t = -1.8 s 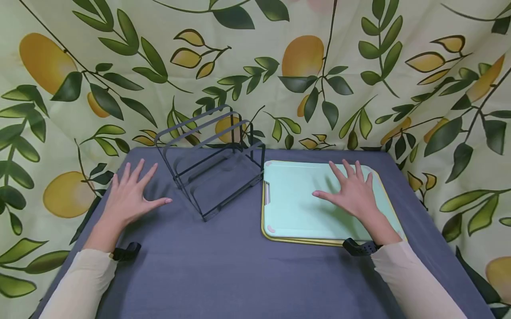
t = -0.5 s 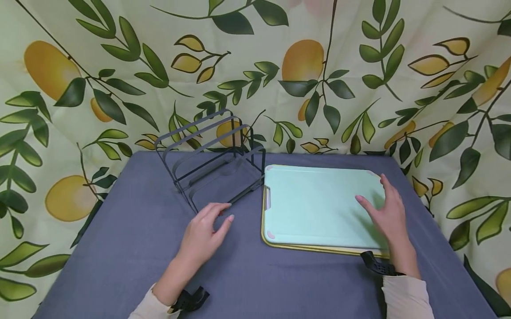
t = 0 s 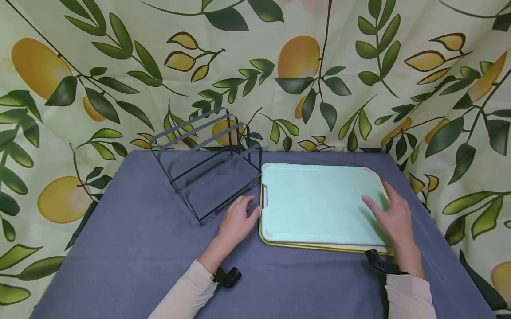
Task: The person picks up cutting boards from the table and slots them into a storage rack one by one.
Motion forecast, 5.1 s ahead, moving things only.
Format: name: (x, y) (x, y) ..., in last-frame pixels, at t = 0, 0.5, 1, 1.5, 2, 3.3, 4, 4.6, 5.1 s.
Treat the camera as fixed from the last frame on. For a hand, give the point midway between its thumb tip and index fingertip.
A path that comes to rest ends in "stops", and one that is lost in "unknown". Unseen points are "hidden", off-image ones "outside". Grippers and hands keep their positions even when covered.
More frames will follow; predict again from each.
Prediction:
left hand: (260, 203) (268, 196) (271, 199) (272, 199) (272, 200) (272, 200) (273, 199) (273, 194) (275, 192)
right hand: (382, 190) (386, 196) (386, 199) (384, 204) stops

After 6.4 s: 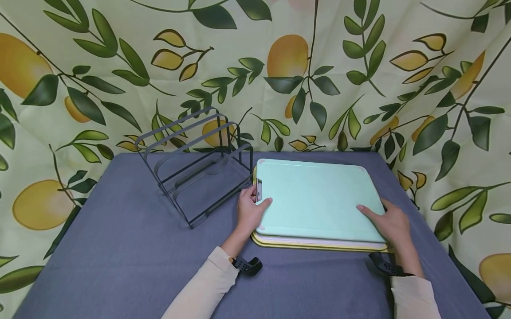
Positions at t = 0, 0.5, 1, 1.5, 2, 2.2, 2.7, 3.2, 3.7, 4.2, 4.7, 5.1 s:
right hand: (377, 204) (377, 204) (377, 197) (375, 199) (377, 199) (378, 199) (378, 198) (382, 196) stops

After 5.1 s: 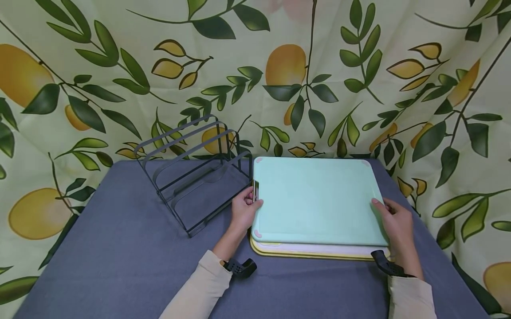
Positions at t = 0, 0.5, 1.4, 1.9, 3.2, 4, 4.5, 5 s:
mint green cutting board: (318, 200) (318, 199) (319, 197) (319, 196) (321, 192) (322, 189) stops
left hand: (261, 193) (261, 193) (261, 192) (259, 191) (259, 187) stops
right hand: (384, 200) (386, 198) (390, 198) (389, 196) (389, 197) (390, 195) stops

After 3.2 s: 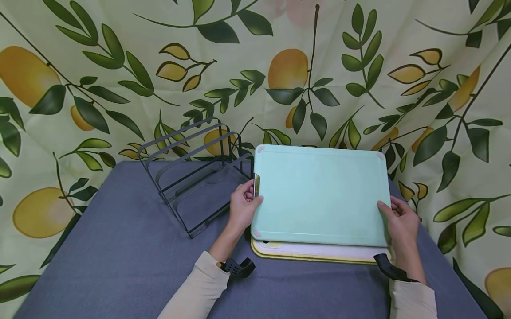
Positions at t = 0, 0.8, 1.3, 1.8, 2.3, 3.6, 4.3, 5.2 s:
mint green cutting board: (322, 195) (323, 192) (323, 190) (324, 188) (326, 186) (331, 186) stops
right hand: (390, 200) (391, 198) (393, 196) (393, 195) (394, 193) (400, 192) (400, 195) (405, 192)

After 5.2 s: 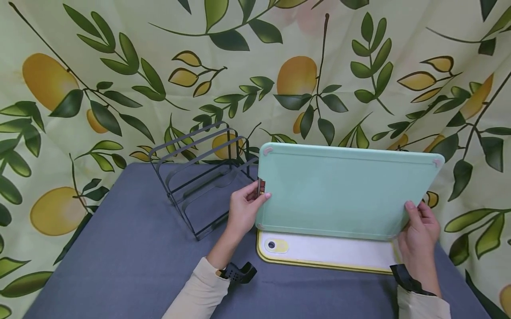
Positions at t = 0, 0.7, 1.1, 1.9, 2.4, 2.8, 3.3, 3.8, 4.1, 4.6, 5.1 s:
mint green cutting board: (343, 192) (336, 191) (324, 193) (302, 191) (282, 187) (264, 180) (245, 171) (228, 156) (219, 142) (201, 120) (186, 98)
left hand: (270, 188) (260, 189) (250, 193) (226, 198) (204, 198) (184, 193) (163, 185) (145, 174) (134, 162) (113, 138) (97, 115)
right hand: (414, 199) (410, 196) (401, 196) (385, 187) (368, 175) (351, 164) (337, 145) (320, 128) (311, 117) (293, 98) (281, 77)

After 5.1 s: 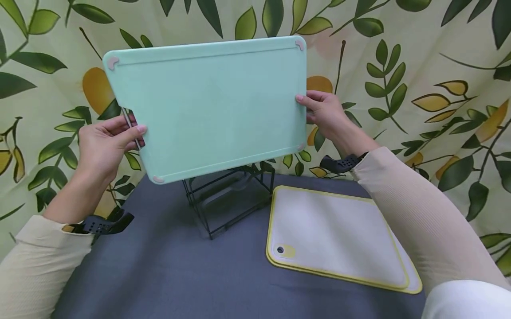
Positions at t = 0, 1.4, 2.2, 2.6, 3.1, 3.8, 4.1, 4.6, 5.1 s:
mint green cutting board: (215, 109) (195, 92) (192, 102) (193, 107) (193, 115) (199, 121) (202, 123) (204, 126) (207, 128)
left hand: (143, 121) (124, 106) (124, 118) (125, 123) (131, 131) (140, 133) (142, 133) (144, 132) (147, 133)
right hand: (299, 94) (274, 75) (268, 82) (265, 87) (264, 95) (267, 104) (269, 108) (271, 112) (272, 116)

